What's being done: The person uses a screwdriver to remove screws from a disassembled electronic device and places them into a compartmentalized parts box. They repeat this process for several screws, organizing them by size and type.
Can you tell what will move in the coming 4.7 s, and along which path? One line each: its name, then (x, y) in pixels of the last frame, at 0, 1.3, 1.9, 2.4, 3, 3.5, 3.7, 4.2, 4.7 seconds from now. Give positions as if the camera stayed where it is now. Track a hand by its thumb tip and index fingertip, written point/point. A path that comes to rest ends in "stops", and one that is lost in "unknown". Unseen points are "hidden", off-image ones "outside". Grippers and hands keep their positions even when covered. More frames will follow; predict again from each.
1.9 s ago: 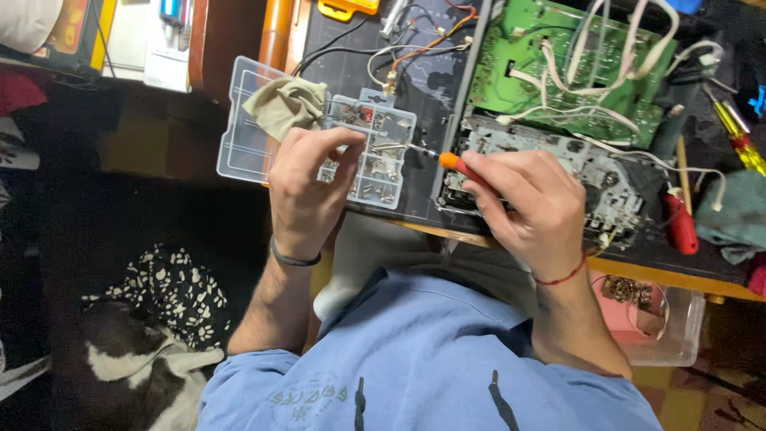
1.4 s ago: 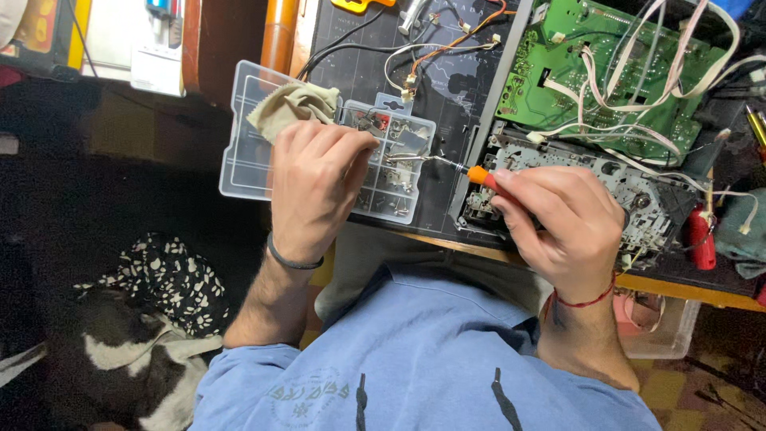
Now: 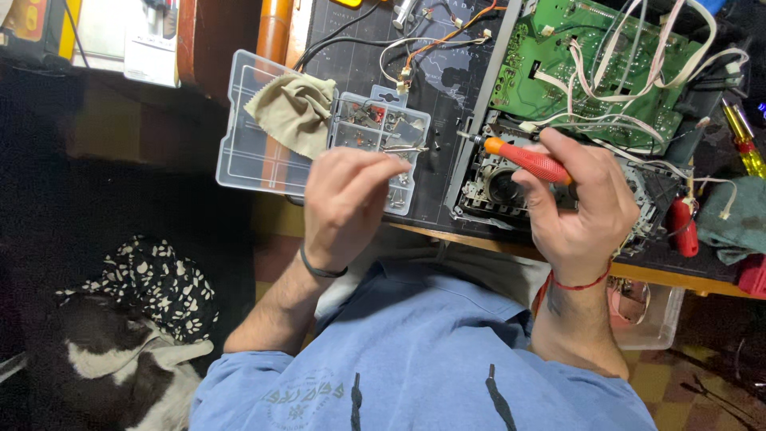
red and orange screwdriver: (517, 156) (462, 130) (465, 127) (462, 126) (460, 125) (464, 139) (440, 158) (429, 152) (413, 161)
left hand: (387, 167)/(405, 167) (423, 185)/(427, 177) (422, 189)/(426, 178) (424, 194)/(426, 184) (422, 213)/(425, 200) (368, 219)/(375, 200) (364, 205)/(379, 200) stops
right hand: (518, 175)/(550, 136) (458, 132)/(475, 115) (461, 128)/(477, 113) (458, 128)/(477, 112) (459, 132)/(484, 116) (464, 157)/(505, 135) (439, 169)/(464, 157) (426, 168)/(454, 150) (413, 177)/(434, 157)

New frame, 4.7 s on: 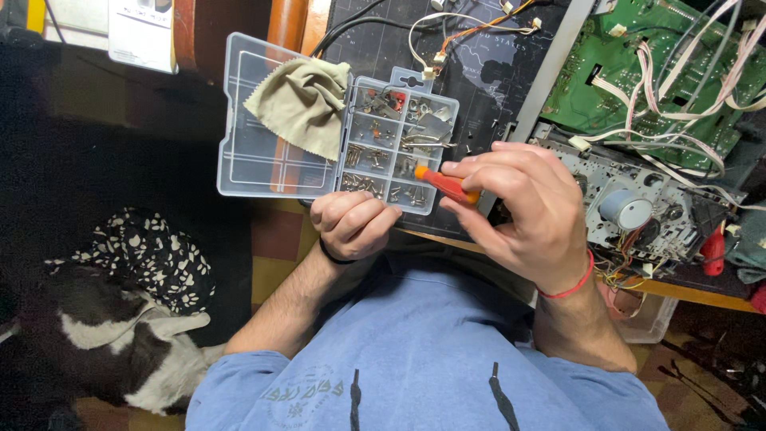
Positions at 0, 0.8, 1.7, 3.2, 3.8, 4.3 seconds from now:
red and orange screwdriver: (444, 183) (469, 176) (474, 188) (437, 210) (457, 194) (469, 186)
left hand: (386, 213)/(399, 210) (387, 210)/(399, 212) (348, 218)/(364, 222) (346, 217)/(360, 220) (333, 216)/(339, 220) (371, 196)/(380, 192)
right hand: (442, 199)/(471, 182) (465, 185)/(499, 176) (473, 201)/(510, 185) (434, 227)/(461, 205) (458, 206)/(492, 188) (483, 203)/(525, 175)

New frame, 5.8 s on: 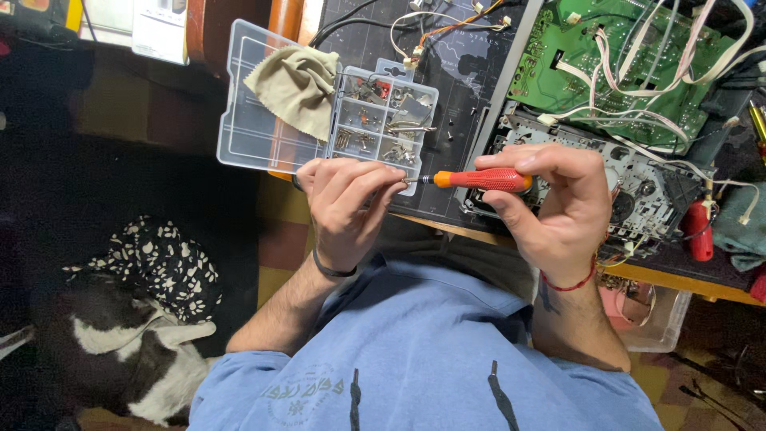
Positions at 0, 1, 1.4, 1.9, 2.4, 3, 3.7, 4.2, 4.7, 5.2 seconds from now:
red and orange screwdriver: (470, 180) (485, 159) (486, 157) (483, 156) (466, 133) (461, 109) (468, 115) (469, 127) (463, 150) (493, 143)
small flat metal plate: (415, 110) (415, 110) (415, 110) (415, 110) (415, 110) (415, 110) (415, 110) (407, 119) (407, 130) hidden
left hand: (402, 180)/(400, 175) (390, 169)/(392, 170) (385, 167)/(388, 174) (388, 170)/(386, 171) (392, 165)/(400, 148) (390, 177)/(403, 149) (387, 176)/(404, 156) (389, 174)/(404, 154) (389, 169)/(407, 155) (390, 151)/(408, 124)
right hand: (489, 195)/(531, 168) (495, 175)/(533, 157) (494, 175)/(534, 155) (488, 174)/(528, 154) (469, 154)/(507, 138) (460, 127)/(475, 105) (469, 136)/(491, 106) (475, 149)/(492, 123) (467, 168)/(479, 144) (506, 167)/(530, 143)

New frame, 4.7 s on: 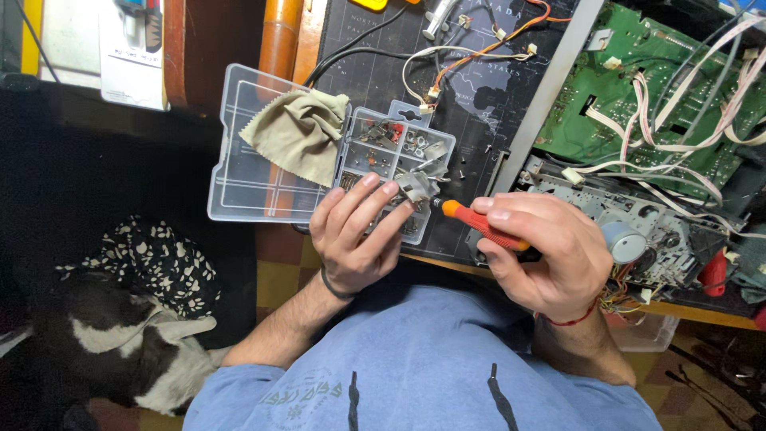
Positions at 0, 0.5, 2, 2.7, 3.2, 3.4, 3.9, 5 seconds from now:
red and orange screwdriver: (478, 221) (510, 212) (507, 209) (466, 208) (467, 202) (459, 205) (455, 202) (507, 215)
small flat metal plate: (414, 186) hidden (423, 165) stops
left hand: (394, 222)/(414, 203) (395, 207)/(416, 178) (397, 198)/(413, 178) (381, 201)/(397, 186) (380, 205)/(398, 191) (393, 204)/(410, 190) (397, 202)/(413, 181) (428, 221)/(426, 187)
right hand: (481, 242)/(496, 217) (524, 241)/(550, 215) (515, 233)/(537, 210) (464, 222)/(473, 197) (466, 217)/(476, 192) (457, 217)/(463, 200) (453, 214)/(457, 198) (534, 231)/(553, 197)

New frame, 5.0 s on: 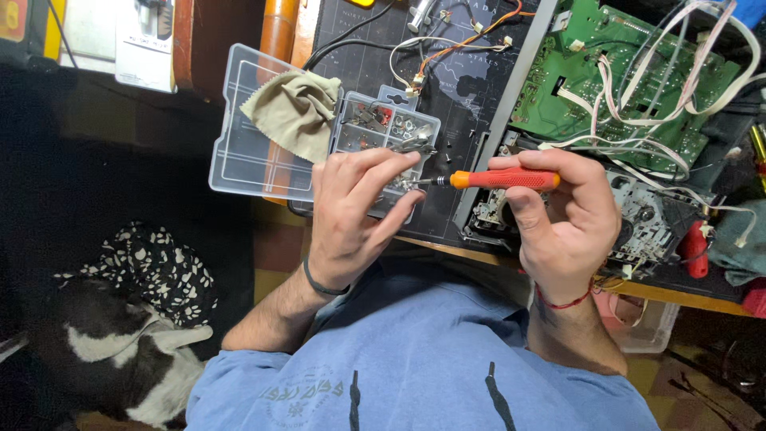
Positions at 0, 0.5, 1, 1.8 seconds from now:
red and orange screwdriver: (491, 180) (528, 204) (622, 261) (728, 272)
small silver screw: (409, 183) (437, 186) (495, 232) (636, 243)
left hand: (419, 192)/(416, 158) (426, 202)/(433, 189) (491, 240)/(487, 217) (637, 242)/(656, 237)
right hand: (515, 190)/(532, 161) (556, 229)/(578, 192) (661, 291)/(683, 266) (753, 293)/(758, 279)

